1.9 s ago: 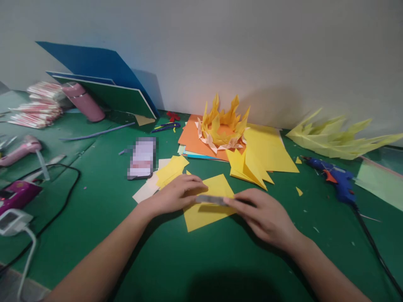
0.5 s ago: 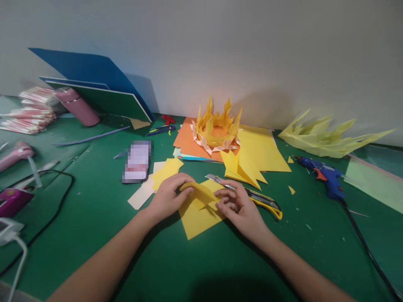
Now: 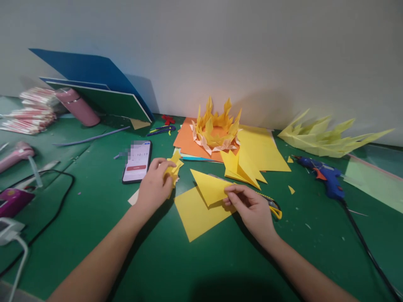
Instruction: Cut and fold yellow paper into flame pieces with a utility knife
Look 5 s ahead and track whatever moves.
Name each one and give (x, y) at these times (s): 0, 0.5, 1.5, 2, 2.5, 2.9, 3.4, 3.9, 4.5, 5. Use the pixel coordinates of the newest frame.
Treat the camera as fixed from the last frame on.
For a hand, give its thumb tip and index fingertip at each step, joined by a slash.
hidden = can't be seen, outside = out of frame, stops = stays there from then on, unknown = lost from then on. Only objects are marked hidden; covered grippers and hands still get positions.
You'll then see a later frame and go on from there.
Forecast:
yellow and black utility knife: (262, 200) (262, 200) (262, 200) (234, 189) (230, 191) (229, 201) (229, 202) stops
yellow paper strip: (175, 162) (167, 170) hidden hidden hidden hidden hidden hidden hidden hidden
left hand: (168, 175)/(175, 168) (193, 193)/(198, 193) (203, 203)/(202, 206) (201, 198)/(200, 206) (198, 200)/(197, 199) (197, 200)/(200, 194) (200, 199)/(201, 194) stops
right hand: (228, 193)/(227, 192) (223, 198)/(216, 190) (224, 196)/(217, 189) (241, 195)/(233, 185) (245, 197)/(233, 188) (248, 206)/(230, 199) (245, 209)/(226, 204) (245, 210)/(225, 203) stops

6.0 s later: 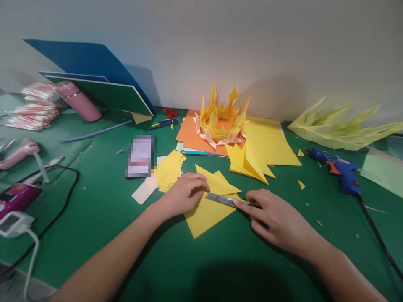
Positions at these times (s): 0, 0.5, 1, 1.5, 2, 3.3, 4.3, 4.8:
yellow and black utility knife: (235, 203) (230, 215) (242, 182) (263, 196) stops
folded yellow paper triangle: (215, 184) (215, 185) (215, 184) (214, 185) (221, 193) (254, 161) stops
yellow paper sheet: (209, 212) (209, 212) (209, 212) (209, 212) (209, 212) (209, 212) (205, 212) (212, 181)
left hand: (201, 191)/(208, 195) (200, 189)/(209, 195) (204, 195)/(204, 200) (203, 193)/(204, 198) (208, 204)/(210, 210) (195, 177)/(195, 180) (202, 202)/(194, 205) (188, 173)/(184, 164)
right hand: (252, 212)/(232, 203) (252, 219)/(227, 211) (251, 195)/(240, 185) (223, 191)/(215, 180) (228, 192)/(223, 172) (237, 182)/(229, 174) (227, 196)/(221, 170) (243, 198)/(242, 194)

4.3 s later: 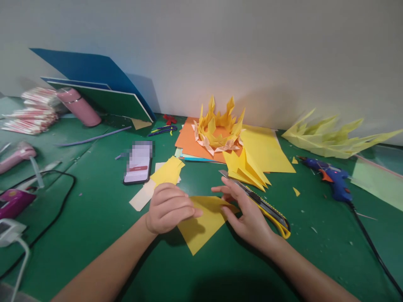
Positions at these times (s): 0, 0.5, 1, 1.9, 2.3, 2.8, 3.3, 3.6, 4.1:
yellow paper sheet: (204, 220) (211, 189) (243, 178) (209, 188) (174, 157) (190, 165) (184, 167) (196, 191) (199, 192)
left hand: (201, 209)/(193, 212) (187, 179)/(183, 170) (211, 213)/(210, 212) (195, 184)/(184, 166) (159, 162)/(144, 157) (171, 166)/(152, 155) (171, 167)/(169, 163) (191, 187)/(189, 178) (193, 183)/(190, 178)
right hand: (226, 203)/(220, 178) (241, 205)/(240, 202) (258, 189)/(279, 183) (230, 194)/(236, 178) (199, 286)/(184, 257) outside outside (241, 197)/(220, 184) (210, 220)/(203, 208)

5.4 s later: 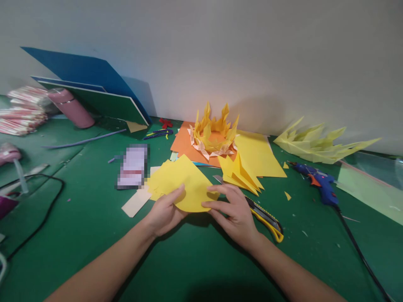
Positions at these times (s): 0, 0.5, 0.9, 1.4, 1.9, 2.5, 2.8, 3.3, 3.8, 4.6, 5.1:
yellow paper sheet: (186, 185) (190, 189) (194, 191) (200, 193) (202, 193) (208, 185) (206, 185) (204, 187) (204, 191) stops
left hand: (186, 183)/(199, 177) (207, 204)/(205, 194) (207, 200)/(204, 192) (206, 197)/(202, 193) (210, 207)/(202, 190) (204, 204)/(202, 194) (200, 200)/(201, 195) (200, 201)/(198, 194) (202, 205)/(200, 198) (202, 208)/(203, 204) (196, 205)/(198, 207)
right hand: (211, 205)/(204, 206) (209, 203)/(215, 212) (210, 202)/(211, 200) (207, 203)/(214, 215) (208, 202)/(215, 217) (209, 198)/(213, 215) (216, 193)/(215, 212) (212, 202)/(208, 204) (211, 205)/(206, 204) (214, 208)/(204, 207) (205, 210)/(199, 212)

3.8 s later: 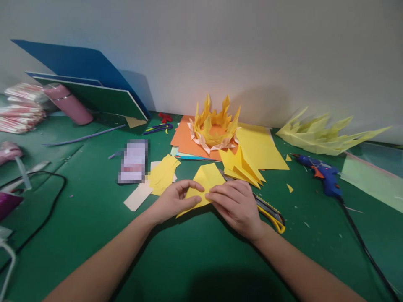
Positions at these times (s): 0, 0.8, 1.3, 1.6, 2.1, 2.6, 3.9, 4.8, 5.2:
left hand: (202, 199)/(201, 192) (203, 202)/(204, 197) (196, 199)/(199, 200) (196, 200)/(200, 201) (197, 203)/(203, 203) (197, 205)/(203, 203) (192, 206)/(191, 211) (185, 214)/(187, 214) (184, 211)/(192, 209)
right hand: (212, 198)/(206, 197) (214, 201)/(204, 200) (206, 203)/(199, 205) (205, 211)/(200, 206) (215, 202)/(205, 203) (215, 197)/(207, 203) (212, 200)/(207, 207) stops

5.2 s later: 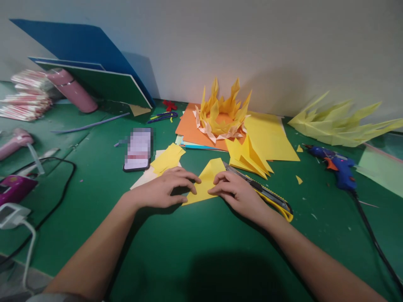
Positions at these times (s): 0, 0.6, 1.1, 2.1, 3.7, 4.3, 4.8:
yellow paper sheet: (207, 180) (207, 181) (207, 181) (206, 181) (204, 183) (202, 186) (202, 189)
left hand: (187, 197)/(195, 196) (188, 199)/(195, 197) (188, 201)/(195, 197) (189, 193)/(205, 178) unknown
right hand: (218, 189)/(208, 196) (218, 189)/(210, 195) (219, 188)/(210, 195) (217, 189)/(208, 195) (219, 190)/(209, 198) (219, 186)/(209, 182) (215, 187)/(208, 170)

